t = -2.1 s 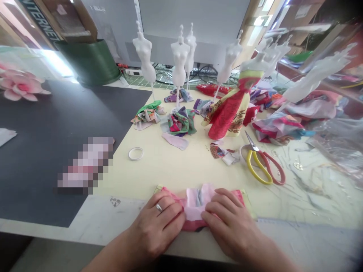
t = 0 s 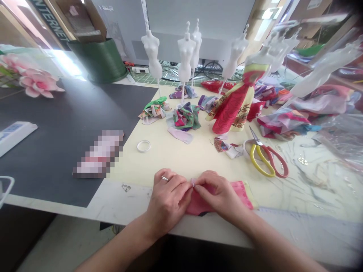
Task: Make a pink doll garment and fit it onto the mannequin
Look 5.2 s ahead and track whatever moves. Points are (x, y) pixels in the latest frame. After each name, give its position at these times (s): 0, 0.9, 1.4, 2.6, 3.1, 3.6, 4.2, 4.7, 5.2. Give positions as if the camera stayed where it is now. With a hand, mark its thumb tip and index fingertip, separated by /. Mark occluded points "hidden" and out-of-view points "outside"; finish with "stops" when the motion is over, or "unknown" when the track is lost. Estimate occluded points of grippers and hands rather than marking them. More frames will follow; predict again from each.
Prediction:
left hand: (190, 186)/(192, 189) (187, 185)/(192, 190) (186, 186)/(190, 191) (187, 187)/(189, 193) (185, 190)/(193, 186) (188, 187)/(190, 192) (188, 188)/(190, 194) (189, 185)/(190, 190) (191, 176)/(192, 181)
right hand: (197, 186)/(194, 190) (196, 186)/(194, 189) (197, 186)/(193, 189) (196, 189)/(195, 193) (197, 187)/(194, 191) (198, 192)/(195, 192) (200, 192)/(198, 195) (198, 187)/(199, 193) (207, 179)/(209, 186)

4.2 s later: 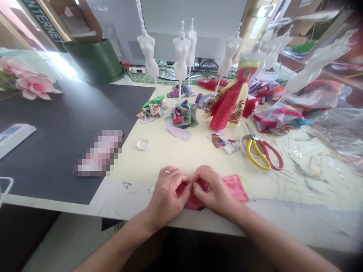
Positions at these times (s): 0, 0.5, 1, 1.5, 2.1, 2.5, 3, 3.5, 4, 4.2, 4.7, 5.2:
pink fabric garment piece: (193, 194) (193, 193) (195, 188) (196, 169) (196, 169) (197, 169) (200, 169) (197, 167) (196, 168) (196, 168) (196, 169) (199, 169)
left hand: (187, 182)/(189, 188) (188, 179)/(189, 184) (189, 172)/(190, 176) (197, 153)/(196, 157) (195, 156)/(194, 160) (196, 154)/(196, 156) (198, 156)/(196, 157) stops
right hand: (198, 186)/(196, 188) (197, 181)/(197, 186) (205, 174)/(207, 180) (199, 155)/(196, 156) (203, 158)/(202, 161) (201, 155)/(200, 159) (203, 154)/(202, 159) (205, 153)/(202, 154) (202, 154)/(198, 156) (203, 154)/(198, 157) (202, 154)/(200, 161) (205, 156)/(205, 159)

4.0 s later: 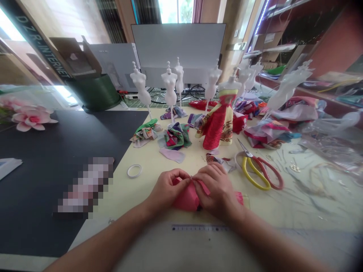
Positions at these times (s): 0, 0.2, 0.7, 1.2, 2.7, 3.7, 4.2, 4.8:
left hand: (192, 179)/(190, 182) (192, 180)/(191, 183) (190, 180)/(190, 185) (192, 181)/(192, 184) (191, 181)/(191, 183) (190, 181)/(191, 184) (184, 179)/(186, 183) (183, 179)/(185, 181)
right hand: (196, 181)/(192, 183) (196, 180)/(192, 183) (196, 180)/(195, 187) (199, 181)/(199, 186) (197, 181)/(196, 185) (201, 179)/(201, 183) (217, 183)/(218, 190) outside

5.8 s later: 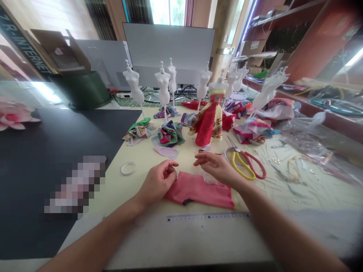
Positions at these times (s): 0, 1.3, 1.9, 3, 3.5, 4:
pink fabric garment piece: (190, 188) (200, 189) stops
left hand: (176, 171)/(178, 166) (197, 175)/(199, 179) (196, 174)/(200, 178) (199, 178)/(201, 182) stops
right hand: (204, 166)/(196, 158) (210, 176)/(204, 178) (210, 176)/(205, 179) stops

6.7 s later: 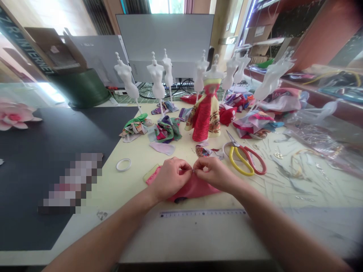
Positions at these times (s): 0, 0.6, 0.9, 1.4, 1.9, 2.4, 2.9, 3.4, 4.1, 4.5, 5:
right hand: (201, 172)/(197, 176) (200, 171)/(197, 175) (199, 171)/(196, 175) (199, 172)/(198, 177) (200, 173)/(198, 176) (197, 169)/(197, 173) (195, 168)/(195, 173) (197, 167)/(196, 171) (198, 170)/(195, 174) stops

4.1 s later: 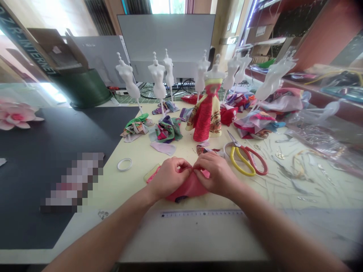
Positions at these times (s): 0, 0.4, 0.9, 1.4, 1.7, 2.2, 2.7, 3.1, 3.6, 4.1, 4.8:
pink fabric garment piece: (189, 184) (190, 185) (191, 185) (190, 184) (187, 184) (187, 182) (187, 183) (186, 183) (189, 184) (192, 195) (195, 199)
left hand: (191, 169)/(194, 173) (191, 170)/(193, 174) (191, 169)/(193, 173) (190, 167)/(192, 170) (188, 168)/(192, 170) (188, 168)/(192, 171) (189, 168)/(193, 170) (189, 168)/(192, 170) (190, 169)/(192, 172) (195, 177)/(195, 183) (193, 182)/(194, 190)
right hand: (199, 170)/(196, 174) (201, 170)/(199, 175) (201, 169)/(201, 173) (205, 171)/(205, 174) (203, 190)/(203, 195) (196, 242)/(194, 241) (185, 239)/(161, 237) (179, 246)/(164, 249) (213, 188)/(211, 193) (220, 211)/(219, 219) (217, 192)/(217, 199)

